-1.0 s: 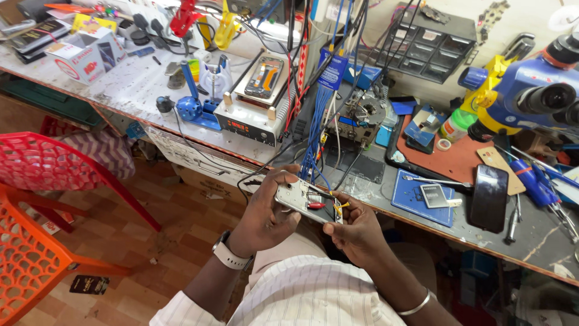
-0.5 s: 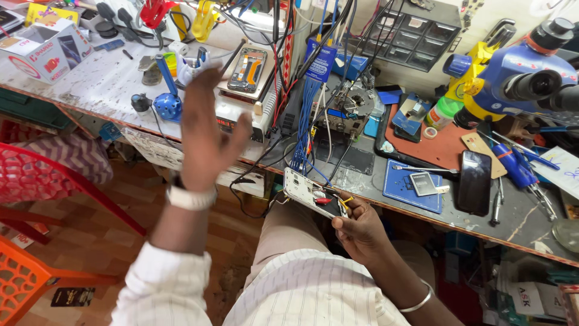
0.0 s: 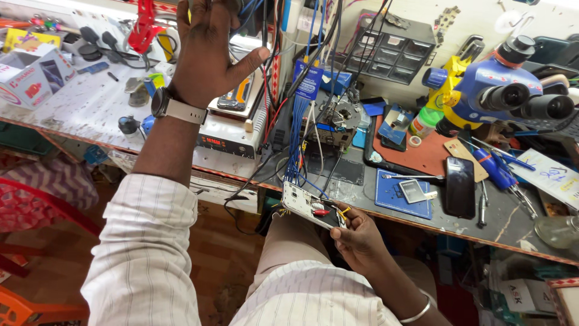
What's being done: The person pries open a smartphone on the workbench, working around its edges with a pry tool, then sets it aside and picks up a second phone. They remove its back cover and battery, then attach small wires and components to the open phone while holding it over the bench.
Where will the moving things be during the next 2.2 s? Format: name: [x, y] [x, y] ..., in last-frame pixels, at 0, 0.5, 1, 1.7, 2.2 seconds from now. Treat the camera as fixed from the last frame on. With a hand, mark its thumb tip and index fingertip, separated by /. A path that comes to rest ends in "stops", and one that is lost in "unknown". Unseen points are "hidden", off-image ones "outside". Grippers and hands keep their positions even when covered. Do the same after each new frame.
opened white smartphone with clip leads attached: [311, 206] [310, 207] [313, 207] [295, 213] [282, 215]
left hand: [264, 54]/[232, 14] [275, 59]/[241, 17] [253, 123]/[232, 94] [288, 229]/[280, 196] [273, 233]/[264, 206]
right hand: [335, 231]/[327, 202] [332, 231]/[327, 202] [337, 231]/[332, 202] [319, 233]/[312, 202] [303, 234]/[298, 202]

